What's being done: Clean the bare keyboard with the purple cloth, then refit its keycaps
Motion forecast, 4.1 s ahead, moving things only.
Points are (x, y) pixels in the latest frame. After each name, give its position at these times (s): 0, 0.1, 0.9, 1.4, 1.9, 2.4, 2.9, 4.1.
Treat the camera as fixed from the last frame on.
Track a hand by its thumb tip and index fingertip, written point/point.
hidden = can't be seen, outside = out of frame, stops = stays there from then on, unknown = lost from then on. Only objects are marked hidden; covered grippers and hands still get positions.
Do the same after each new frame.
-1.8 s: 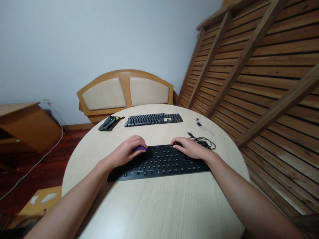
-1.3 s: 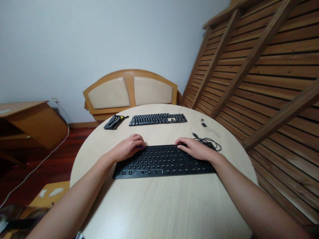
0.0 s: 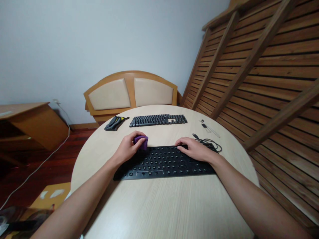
purple cloth: (142, 141) (145, 144) (157, 153) (159, 153) (162, 155) (147, 149) (137, 144) (139, 143)
left hand: (144, 138)/(145, 137) (148, 140)/(147, 139) (160, 151)/(159, 147) (156, 144)/(157, 148) (157, 143)/(156, 143) (147, 135)/(148, 137) (140, 147)/(142, 147) (140, 145)/(144, 144)
right hand: (178, 147)/(175, 147) (175, 146)/(173, 146) (162, 145)/(161, 147) (165, 145)/(161, 145) (160, 147)/(162, 146) (155, 163)/(151, 152) (164, 154)/(161, 149) (164, 155)/(161, 150)

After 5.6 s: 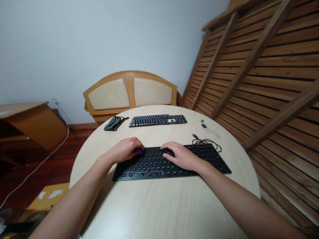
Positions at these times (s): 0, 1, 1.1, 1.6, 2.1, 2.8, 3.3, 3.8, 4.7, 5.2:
purple cloth: (139, 151) (141, 153) (142, 153) (142, 155) (143, 157) (145, 159) (145, 163) (148, 170) (134, 147) (135, 149)
left hand: (137, 151)/(143, 152) (140, 151)/(146, 154) (140, 152)/(147, 154) (141, 155)/(145, 156) (143, 155)/(146, 159) (148, 158)/(150, 161) (146, 160)/(150, 166) (152, 171)/(155, 177) (135, 146)/(138, 147) (136, 149)/(140, 149)

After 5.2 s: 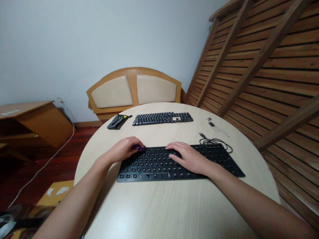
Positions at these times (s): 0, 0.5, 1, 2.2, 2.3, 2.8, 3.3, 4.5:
purple cloth: (140, 149) (139, 149) (138, 146) (139, 151) (139, 150) (137, 146) (138, 153) (142, 172)
left hand: (140, 149)/(144, 149) (136, 149)/(142, 151) (135, 145)/(141, 148) (136, 150)/(142, 154) (136, 150)/(141, 154) (136, 151)/(140, 156) (138, 153)/(141, 154) (145, 170)/(148, 174)
right hand: (170, 156)/(166, 151) (168, 155)/(167, 151) (168, 155)/(166, 151) (158, 193)/(152, 162) (158, 193)/(152, 160) (160, 190)/(155, 158) stops

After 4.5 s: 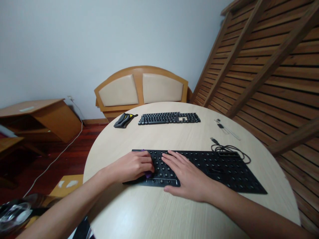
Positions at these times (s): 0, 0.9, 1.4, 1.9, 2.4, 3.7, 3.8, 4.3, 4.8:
purple cloth: (148, 173) (137, 149) (131, 154) (131, 177) (131, 161) (146, 148) (141, 147) (174, 154) (180, 152)
left hand: (151, 171)/(154, 175) (137, 156)/(142, 155) (130, 162)/(138, 160) (129, 173)/(137, 174) (124, 164)/(133, 164) (141, 146)/(146, 149) (137, 146)/(142, 149) (172, 142)/(175, 140) (178, 154)/(174, 144)
right hand: (165, 191)/(161, 159) (165, 189)/(161, 158) (166, 189)/(161, 158) (166, 189)/(161, 156) (170, 189)/(169, 150) (190, 184)/(179, 147) (190, 184)/(179, 147) (181, 156)/(177, 140) (180, 150)/(179, 147)

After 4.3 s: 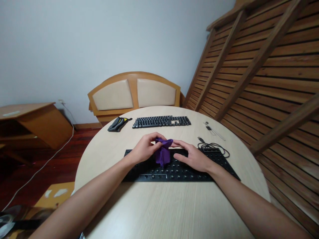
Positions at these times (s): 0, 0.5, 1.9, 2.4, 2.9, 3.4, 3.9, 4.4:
purple cloth: (163, 151) (169, 150) (182, 141) (220, 123) (222, 126) (221, 129) stops
bare black keyboard: (178, 165) (178, 165) (178, 165) (178, 165) (178, 165) (166, 151) (167, 149) (169, 144)
left hand: (163, 143)/(166, 141) (169, 153)/(165, 145) (168, 158)/(168, 147) (173, 181)/(173, 155) unknown
right hand: (172, 155)/(168, 141) (170, 150)/(170, 147) (184, 137)/(183, 132) (219, 123)/(224, 122) (214, 125)/(216, 124) (201, 126)/(200, 124) (186, 136)/(187, 134) (184, 134)/(183, 133)

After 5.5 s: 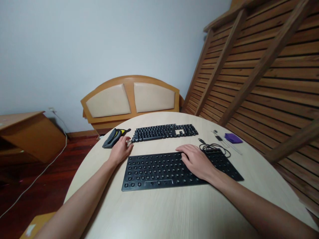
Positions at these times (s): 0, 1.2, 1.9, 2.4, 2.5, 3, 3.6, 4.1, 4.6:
small black keycap: (132, 141) (132, 141) (142, 157) (147, 165) (149, 167) (149, 167) (149, 168) (148, 170) (126, 175)
left hand: (133, 144)/(131, 139) (131, 142)/(130, 142) (141, 159)/(142, 158) (148, 169)/(145, 164) (149, 171)/(146, 166) (148, 172)/(148, 167) (149, 173)/(148, 168) (137, 163)/(139, 155) (134, 161)/(136, 155)
right hand: (182, 153)/(175, 151) (175, 168)/(172, 153) (176, 166)/(172, 153) (150, 169)/(148, 164) (151, 170)/(149, 166) (152, 170)/(150, 165) (152, 171)/(151, 169) (150, 173)/(148, 170) (128, 176)/(124, 174)

